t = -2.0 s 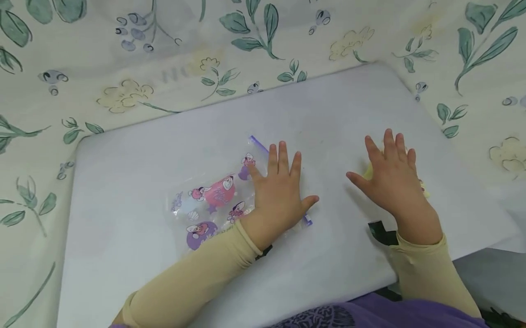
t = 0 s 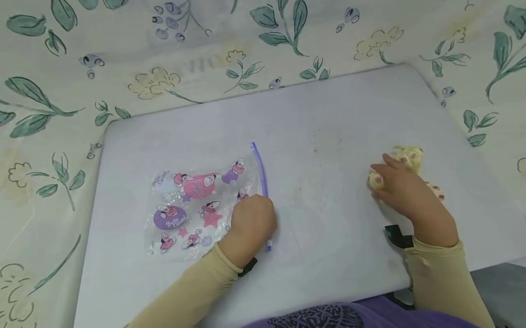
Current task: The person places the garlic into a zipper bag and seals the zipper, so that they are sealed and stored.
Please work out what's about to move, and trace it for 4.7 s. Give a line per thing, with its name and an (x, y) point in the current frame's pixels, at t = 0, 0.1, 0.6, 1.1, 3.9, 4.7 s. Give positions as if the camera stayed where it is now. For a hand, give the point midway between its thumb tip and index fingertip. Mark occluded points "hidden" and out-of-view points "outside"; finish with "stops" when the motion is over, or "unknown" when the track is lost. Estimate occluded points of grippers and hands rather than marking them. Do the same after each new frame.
clear printed zipper bag with purple seal: (209, 204) (209, 204) (207, 197) (201, 192) (215, 198) (208, 194)
pale garlic bulb with purple spots: (378, 180) (377, 180) (318, 189) (267, 199) (196, 205) (190, 200)
left hand: (250, 214) (248, 214) (240, 205) (234, 197) (249, 199) (240, 198)
right hand: (359, 179) (358, 179) (297, 190) (249, 201) (220, 193) (303, 148)

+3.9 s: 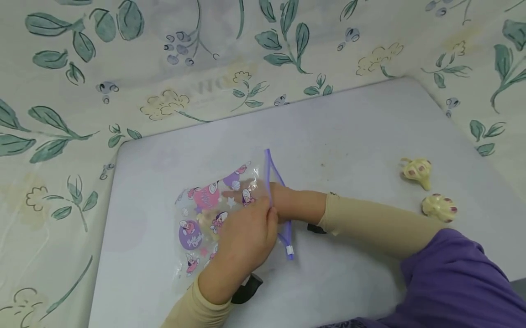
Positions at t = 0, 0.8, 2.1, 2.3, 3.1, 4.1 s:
clear printed zipper bag with purple seal: (226, 215) (220, 211) (209, 213) (207, 211) (212, 200) (227, 194)
pale garlic bulb with purple spots: (207, 221) (202, 216) (195, 216) (192, 215) (197, 200) (215, 190)
pale garlic bulb with purple spots: (417, 170) (417, 170) (409, 169) (410, 168) (331, 184) hidden
left hand: (258, 214) (250, 213) (240, 197) (234, 195) (237, 191) (254, 196)
right hand: (228, 208) (310, 162) (386, 164) (386, 164) (300, 182) (250, 197)

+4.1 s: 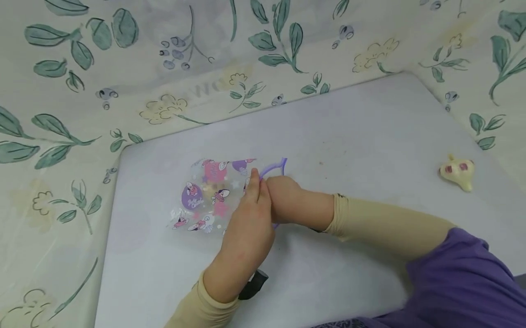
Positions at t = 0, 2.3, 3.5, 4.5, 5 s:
clear printed zipper bag with purple seal: (224, 195) (221, 188) (217, 186) (213, 187) (213, 189)
pale garlic bulb with purple spots: (459, 171) (459, 171) (459, 171) (434, 164) (340, 178)
left hand: (250, 196) (231, 190) (220, 186) stops
right hand: (248, 197) (230, 195) (383, 163) (415, 159) (325, 171)

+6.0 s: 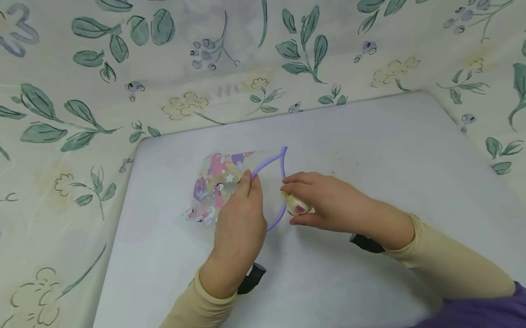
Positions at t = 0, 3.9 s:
right hand: (274, 206) (239, 194)

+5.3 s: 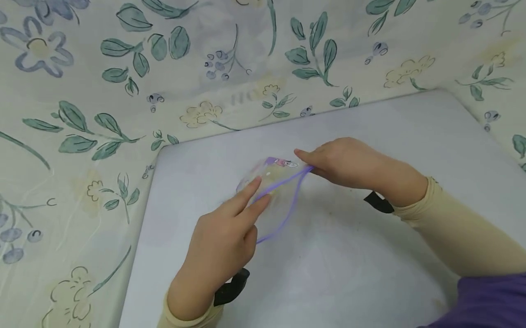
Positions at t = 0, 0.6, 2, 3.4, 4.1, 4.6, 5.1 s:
clear printed zipper bag with purple seal: (271, 190) (283, 179) (263, 179) (266, 188) (266, 191) (263, 188) (250, 185)
left hand: (243, 205) (205, 187) (200, 167) (210, 164) (207, 165) (190, 166) (167, 166)
right hand: (291, 163) (323, 145) (339, 111) (213, 161) (213, 167) (236, 159) (278, 146)

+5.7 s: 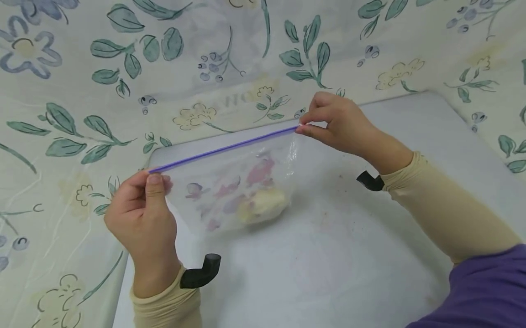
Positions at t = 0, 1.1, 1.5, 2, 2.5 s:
clear printed zipper bag with purple seal: (237, 184) (267, 181) (308, 179) (330, 192) hidden
left hand: (148, 171) (248, 207) (301, 208) (285, 201) unknown
right hand: (285, 132) (252, 134) (293, 135) (324, 149) unknown

